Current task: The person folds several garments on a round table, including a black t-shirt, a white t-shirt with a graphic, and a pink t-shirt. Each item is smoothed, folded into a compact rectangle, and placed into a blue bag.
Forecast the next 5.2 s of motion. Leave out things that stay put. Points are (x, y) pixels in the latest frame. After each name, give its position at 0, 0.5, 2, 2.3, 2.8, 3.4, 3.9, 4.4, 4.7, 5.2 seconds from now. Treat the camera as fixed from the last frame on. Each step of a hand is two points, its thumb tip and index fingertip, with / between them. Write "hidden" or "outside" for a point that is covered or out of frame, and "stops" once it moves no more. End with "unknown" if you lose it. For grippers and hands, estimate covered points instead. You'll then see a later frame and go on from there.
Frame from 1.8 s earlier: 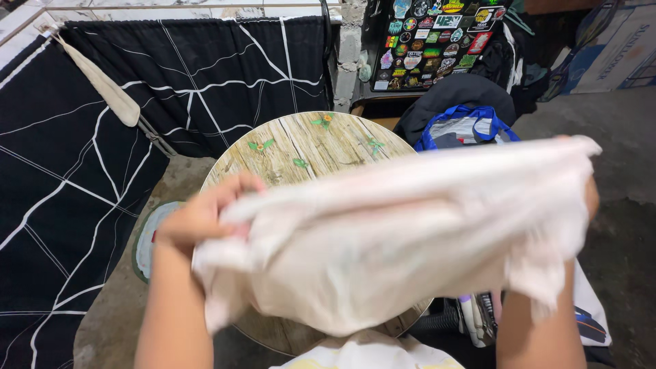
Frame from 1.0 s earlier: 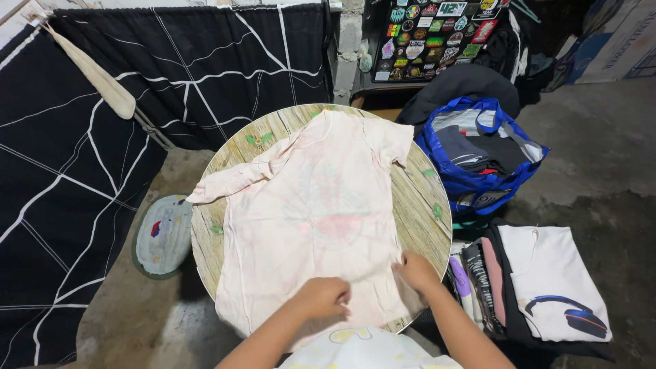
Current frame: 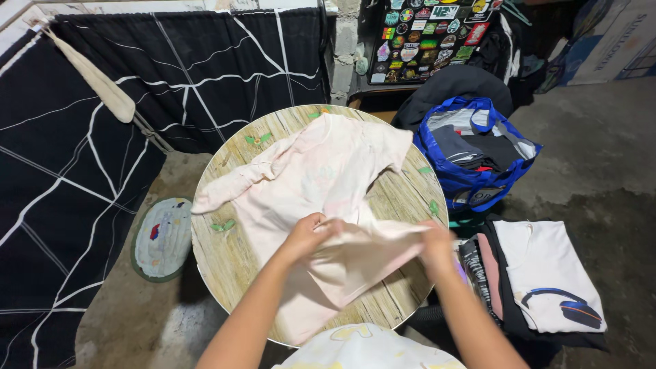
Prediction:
pink tie-dye graphic t-shirt: (318, 210) (342, 198) (409, 235) (414, 243) (382, 196) (382, 198) (384, 202) (357, 220) (351, 229) (343, 235)
left hand: (331, 232)/(330, 226) (364, 225)/(359, 216) (415, 307)/(436, 275) (393, 229)/(393, 215) (370, 221)/(382, 230) (319, 171)/(343, 169) (281, 163)/(307, 158) (286, 171)/(308, 166) (299, 178)/(321, 173) (288, 182)/(308, 175)
right hand: (428, 234)/(422, 225) (383, 246)/(374, 240) (383, 181)/(391, 173) (376, 171)/(386, 164) (351, 171)/(362, 166) (359, 154)/(374, 155) (381, 142)/(388, 137) (364, 190)/(368, 181) (352, 206)/(353, 196) (346, 208)/(349, 202)

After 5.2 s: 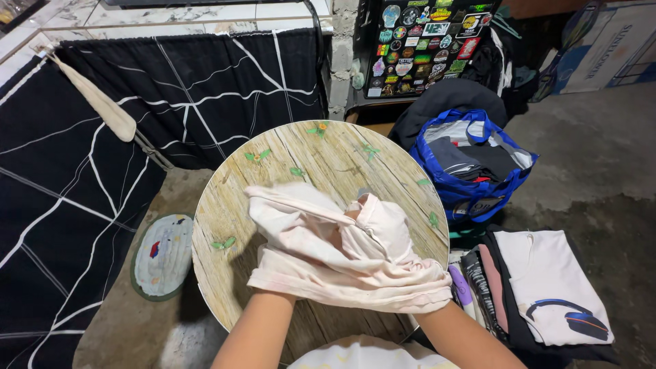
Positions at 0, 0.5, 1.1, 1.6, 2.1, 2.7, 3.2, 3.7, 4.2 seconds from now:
pink tie-dye graphic t-shirt: (343, 251) (336, 262) (318, 279) (365, 261) (349, 267) (345, 231) (345, 218) (350, 212) (352, 201)
left hand: (288, 200)/(308, 192) (253, 205)/(270, 195) (246, 158)/(257, 146) (333, 243)/(336, 231) (305, 228)/(316, 216) (128, 224)/(138, 219) (270, 227)/(270, 202) (306, 265)/(299, 254) (263, 227)/(261, 230)
right hand: (346, 224)/(348, 218) (380, 211)/(391, 196) (406, 190)/(401, 180) (417, 194)/(410, 184) (393, 247)/(386, 238) (547, 186)/(529, 188) (418, 196)/(418, 176) (360, 296)/(359, 284) (428, 219)/(422, 211)

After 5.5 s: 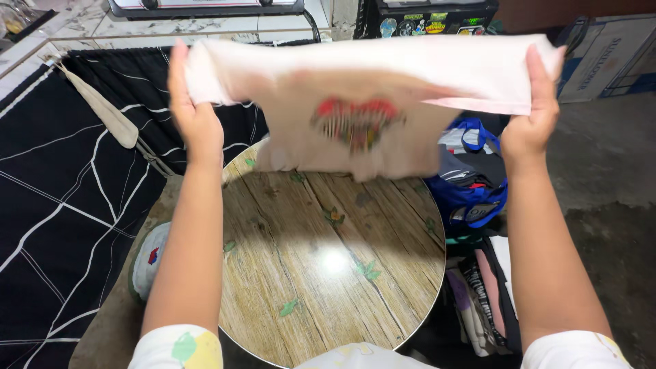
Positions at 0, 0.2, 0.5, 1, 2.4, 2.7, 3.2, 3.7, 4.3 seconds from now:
pink tie-dye graphic t-shirt: (359, 103) (352, 96) (350, 170) (365, 155) (328, 127) (351, 111) (335, 179) (361, 256) (353, 262)
left hand: (203, 89)/(197, 64) (226, 128)/(230, 101) (215, 174)/(228, 171) (356, 150)/(372, 120) (155, 67)/(150, 46) (163, 77)/(155, 66) (165, 158)/(177, 132) (270, 224)/(281, 227) (259, 260)/(251, 238)
right hand: (514, 88)/(515, 64) (480, 145)/(478, 138) (492, 179)/(469, 173) (376, 167)/(387, 129) (519, 56)/(521, 41) (538, 69)/(534, 55) (548, 113)/(542, 105) (481, 187)/(472, 189) (444, 241)/(440, 242)

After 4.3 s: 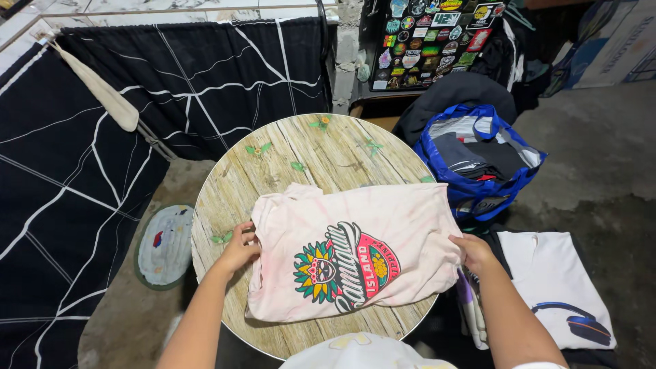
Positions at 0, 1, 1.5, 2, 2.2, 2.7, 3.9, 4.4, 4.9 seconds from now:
pink tie-dye graphic t-shirt: (354, 251) (353, 250) (353, 252) (353, 250) (344, 233) (340, 155) (342, 151) (330, 214) (332, 234)
left hand: (259, 247)/(251, 225) (262, 221)/(255, 216) (252, 221)/(248, 213) (229, 212)/(236, 209) (207, 183)/(220, 191) (154, 106)/(165, 101) (189, 184)/(188, 164) (226, 263)/(224, 262) (238, 240)/(229, 232)
right hand: (448, 232)/(444, 231) (449, 240)/(447, 240) (456, 237)/(455, 233) (456, 240)/(446, 243) (477, 203)/(463, 204) (546, 117)/(523, 116) (496, 191)/(490, 181) (452, 264)/(452, 267) (451, 261)/(460, 256)

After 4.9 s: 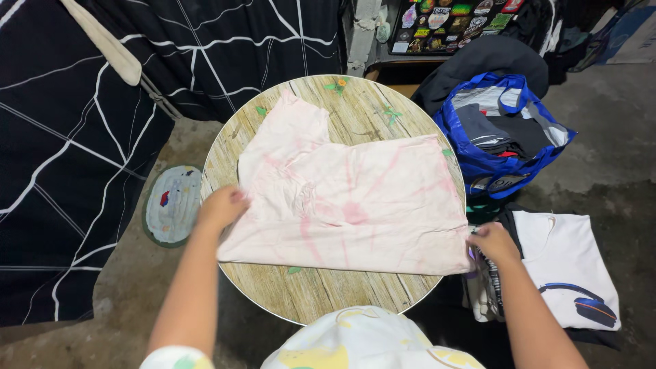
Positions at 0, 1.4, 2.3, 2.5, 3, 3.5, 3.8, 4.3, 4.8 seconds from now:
pink tie-dye graphic t-shirt: (343, 205) (342, 197) (345, 200) (348, 203) (343, 187) (348, 212) (351, 219) (349, 219) (346, 215)
left hand: (248, 205)/(239, 197) (257, 192)/(258, 183) (271, 138)/(254, 124) (283, 135)/(270, 134) (251, 112)/(251, 113) (247, 207)/(243, 209) (253, 219)/(243, 219) (243, 194)/(233, 180) (241, 178)/(232, 169)
right hand: (463, 238)/(473, 233) (301, 200)/(303, 195) (438, 153)/(447, 149) (425, 145)/(436, 140) (442, 137)/(438, 136) (457, 214)/(463, 206) (458, 226)/(465, 215) (453, 211)/(462, 208) (455, 196)/(463, 199)

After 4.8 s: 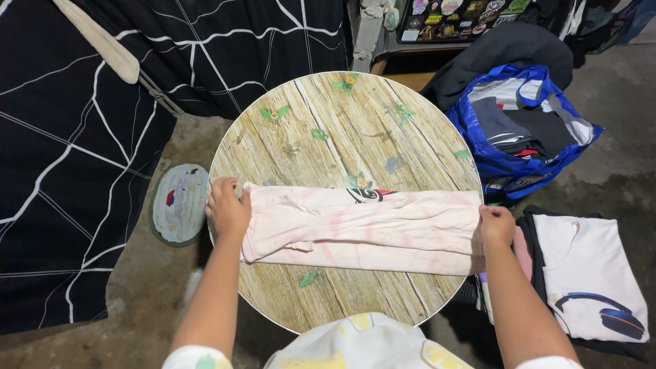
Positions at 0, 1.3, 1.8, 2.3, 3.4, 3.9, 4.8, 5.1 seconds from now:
pink tie-dye graphic t-shirt: (361, 229) (292, 231) (285, 238) (400, 221) (626, 300) outside (637, 267) (637, 267)
dark blue-gray garment: (499, 122) (499, 122) (499, 122) (499, 122) (499, 122) (499, 122) (499, 122) (519, 120)
left hand: (250, 192)/(240, 182) (248, 237)/(236, 211) (284, 220)/(305, 226) (360, 192)/(395, 189) (566, 260)/(566, 234) (572, 244)/(577, 218) (459, 194)/(449, 171) (465, 193)/(458, 178)
right hand: (476, 206)/(485, 209) (372, 240)/(372, 230) (333, 267)/(316, 249) (454, 274)/(427, 248) (649, 356)/(652, 358) (633, 290)/outside (504, 149)/(500, 147) (547, 110)/(543, 103)

